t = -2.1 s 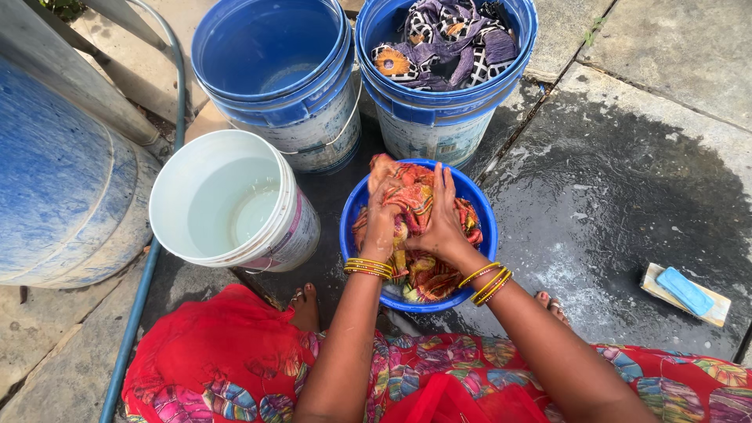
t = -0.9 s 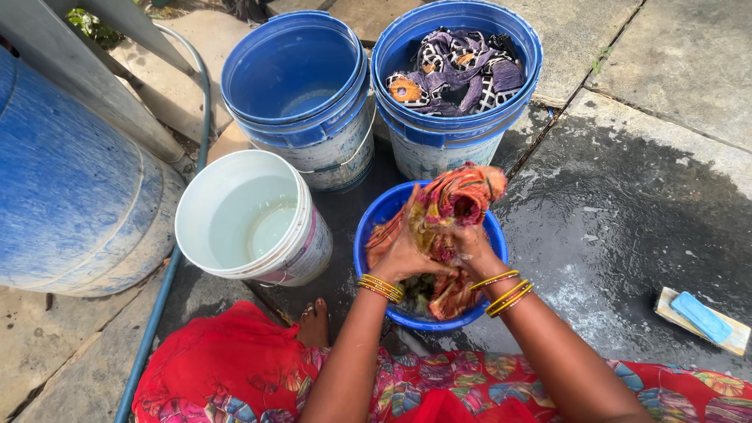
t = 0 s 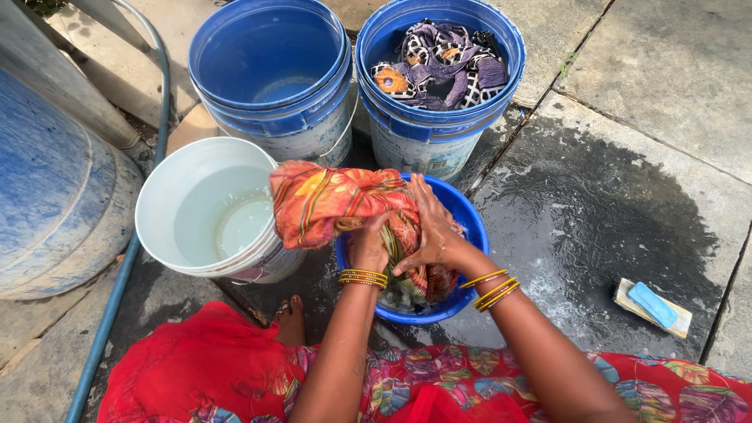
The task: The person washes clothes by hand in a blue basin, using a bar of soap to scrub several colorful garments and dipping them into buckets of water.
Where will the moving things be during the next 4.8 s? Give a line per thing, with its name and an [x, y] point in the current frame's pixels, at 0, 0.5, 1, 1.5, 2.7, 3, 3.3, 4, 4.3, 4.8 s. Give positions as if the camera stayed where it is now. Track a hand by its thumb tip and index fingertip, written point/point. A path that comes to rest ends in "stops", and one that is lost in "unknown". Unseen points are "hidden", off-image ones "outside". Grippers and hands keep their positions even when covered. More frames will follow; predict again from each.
orange and green striped cloth: [376, 223] [372, 226] [377, 225] [398, 208] [376, 228] [376, 230] [378, 231] [409, 227] [411, 231] [381, 227]
left hand: [391, 213]/[380, 195] [380, 222]/[374, 202] [371, 225]/[379, 208] [404, 267]/[401, 208] [397, 208]/[374, 189] [382, 196]/[371, 188] [371, 193]/[370, 190] [447, 224]/[411, 184] [382, 196]/[392, 178] [406, 216]/[420, 220]
right hand: [396, 275]/[415, 176] [385, 258]/[391, 198] [388, 268]/[379, 249] [407, 234]/[427, 192] [418, 220]/[425, 212] [403, 220]/[414, 221] [409, 212]/[415, 222] [448, 158]/[441, 167] [466, 208]/[460, 203] [421, 178]/[429, 203]

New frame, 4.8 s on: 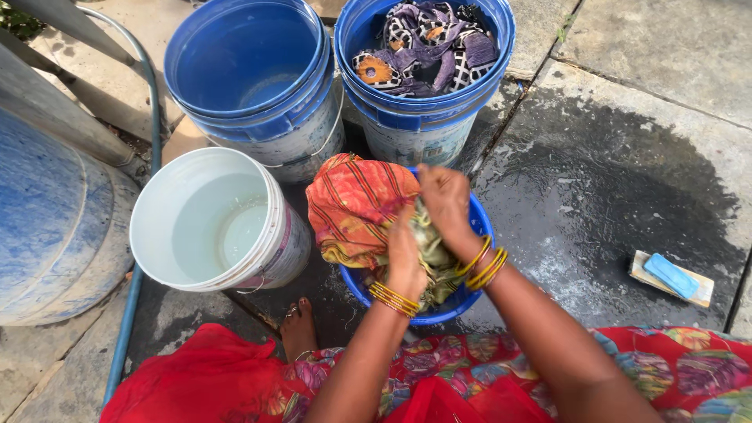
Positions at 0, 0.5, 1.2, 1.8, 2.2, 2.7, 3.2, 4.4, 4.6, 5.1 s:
orange and green striped cloth: [382, 226] [381, 226] [380, 223] [383, 225] [397, 232] [401, 232] [410, 229] [386, 226] [388, 223] [375, 218]
left hand: [406, 211]/[421, 214] [414, 216]/[429, 225] [380, 207]/[404, 215] [410, 211]/[422, 206] [407, 196]/[419, 201] [347, 179]/[363, 173] [447, 257]/[447, 243] [410, 205]/[421, 213] [367, 203]/[387, 219] [389, 205]/[403, 213]
right hand: [417, 171]/[428, 196] [416, 177]/[427, 199] [385, 224]/[385, 226] [416, 189]/[420, 201] [442, 164]/[451, 176] [451, 180]/[452, 184] [444, 178]/[436, 160] [426, 182]/[416, 195] [374, 250]/[376, 242] [391, 215]/[392, 219]

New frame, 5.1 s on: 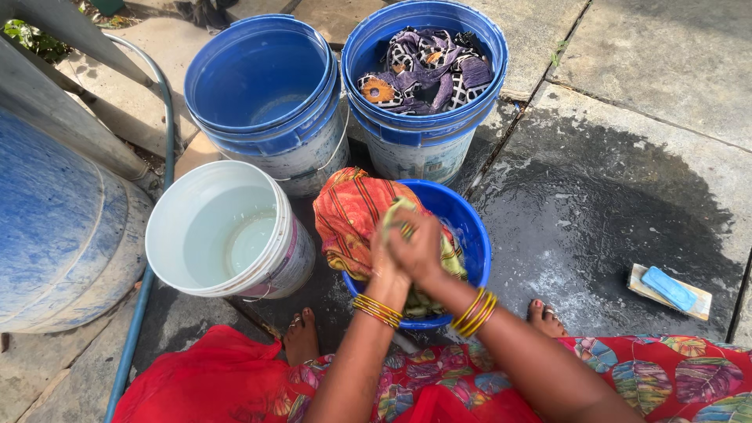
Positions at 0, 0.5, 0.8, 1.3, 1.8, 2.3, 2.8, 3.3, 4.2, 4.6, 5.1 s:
orange and green striped cloth: [378, 233] [378, 238] [391, 233] [413, 237] [408, 237] [396, 248] [393, 243] [374, 238] [380, 243] [381, 240] [387, 233]
left hand: [392, 221]/[405, 228] [398, 222]/[411, 229] [374, 217]/[396, 230] [359, 198]/[375, 195] [353, 197]/[358, 193] [389, 221]/[397, 211] [345, 208]/[357, 190] [389, 225]/[406, 222] [401, 230]/[409, 233] [404, 228]/[415, 233] [381, 226]/[394, 226]
right hand: [394, 229]/[395, 233] [407, 207]/[402, 217] [371, 258]/[381, 259] [477, 173]/[465, 165] [473, 167]/[464, 164] [387, 229]/[365, 219] [415, 200]/[410, 203] [386, 202]/[399, 218] [412, 194]/[417, 213] [413, 194]/[420, 213] [385, 220]/[397, 237]

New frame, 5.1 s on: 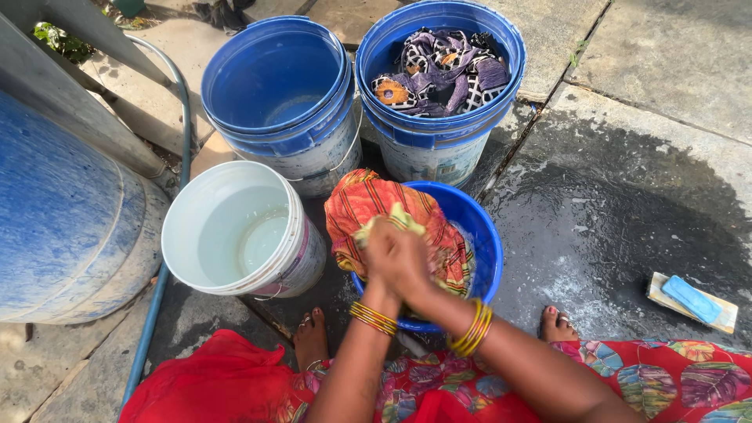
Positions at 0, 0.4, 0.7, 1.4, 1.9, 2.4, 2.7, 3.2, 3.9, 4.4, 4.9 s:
orange and green striped cloth: [390, 230] [389, 229] [393, 239] [410, 241] [390, 233] [387, 232] [400, 219] [408, 236] [398, 239] [393, 237] [387, 229]
left hand: [384, 222]/[398, 223] [385, 218]/[399, 226] [405, 209]/[423, 209] [366, 209]/[381, 199] [394, 216]/[408, 207] [409, 219]/[429, 226] [390, 210]/[409, 228] [373, 203]/[394, 186] [331, 194]/[349, 182] [362, 210]/[388, 207] [380, 213]/[388, 213]
right hand: [388, 217]/[400, 234] [404, 202]/[414, 221] [449, 168]/[459, 187] [474, 158]/[489, 171] [388, 217]/[397, 217] [412, 196]/[419, 209] [383, 229]/[386, 224] [451, 161]/[458, 174] [422, 232]/[412, 235] [357, 271]/[360, 263] [393, 212]/[393, 217]

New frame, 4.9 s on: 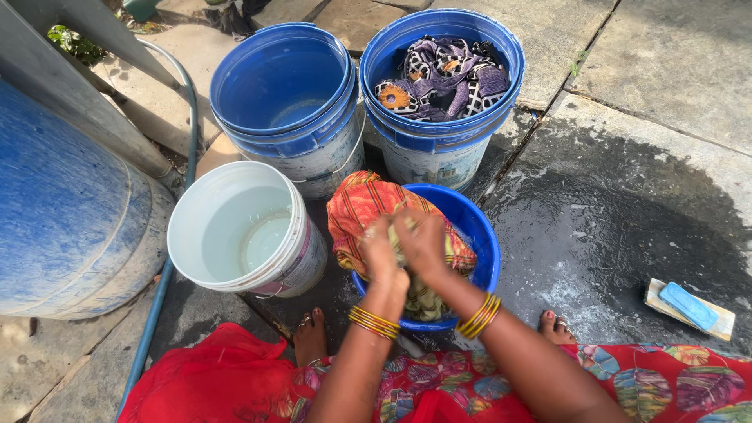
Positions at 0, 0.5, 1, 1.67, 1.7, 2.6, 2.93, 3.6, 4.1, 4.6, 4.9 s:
orange and green striped cloth: [390, 235] [382, 238] [396, 236] [408, 242] [409, 241] [427, 225] [401, 239] [398, 243] [415, 244] [430, 234] [422, 228]
left hand: [383, 220]/[392, 220] [397, 221]/[404, 224] [384, 216]/[392, 226] [335, 198]/[348, 188] [336, 198]/[349, 186] [421, 225]/[423, 219] [387, 213]/[388, 207] [407, 229]/[418, 233] [417, 214]/[427, 217] [380, 202]/[374, 193] [450, 222]/[446, 215]
right hand: [397, 219]/[397, 223] [411, 206]/[409, 222] [391, 239]/[391, 239] [445, 179]/[451, 195] [446, 177]/[450, 194] [494, 150]/[483, 145] [375, 252]/[387, 236] [405, 192]/[407, 208] [460, 158]/[454, 174] [501, 142]/[478, 146] [493, 144]/[473, 146]

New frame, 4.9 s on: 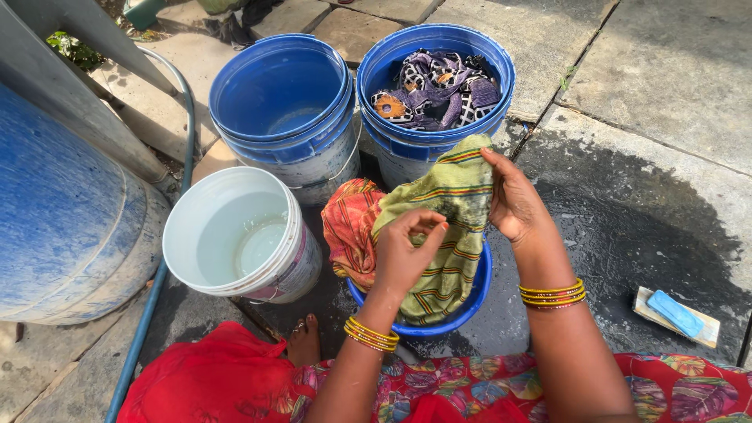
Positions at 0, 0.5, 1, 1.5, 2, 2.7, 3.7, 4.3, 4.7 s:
orange and green striped cloth: [417, 233] [400, 238] [400, 244] [397, 242] [405, 236] [407, 243] [401, 256] [401, 243] [394, 243]
blue soap bar: [676, 313] [676, 313] [676, 313] [676, 313] [676, 313] [651, 312] [619, 301] [421, 192] [383, 209]
cream rectangular scrub brush: [676, 318] [676, 318] [676, 318] [676, 318] [676, 318] [667, 317] [587, 299] stops
left hand: [445, 227]/[441, 221] [440, 223]/[416, 208] [431, 227]/[444, 214] [406, 214]/[412, 205] [426, 199]/[430, 185] [451, 219]/[436, 206] [426, 239]/[424, 221] [412, 220]/[435, 215] [396, 213]/[423, 203]
right hand: [488, 152]/[468, 154] [460, 169]/[457, 153] [455, 184]/[450, 155] [432, 198]/[443, 167] [550, 226]/[552, 221] [647, 320]/[666, 309] [617, 272]/[621, 276] [423, 203]/[425, 176] [402, 220]/[397, 193]

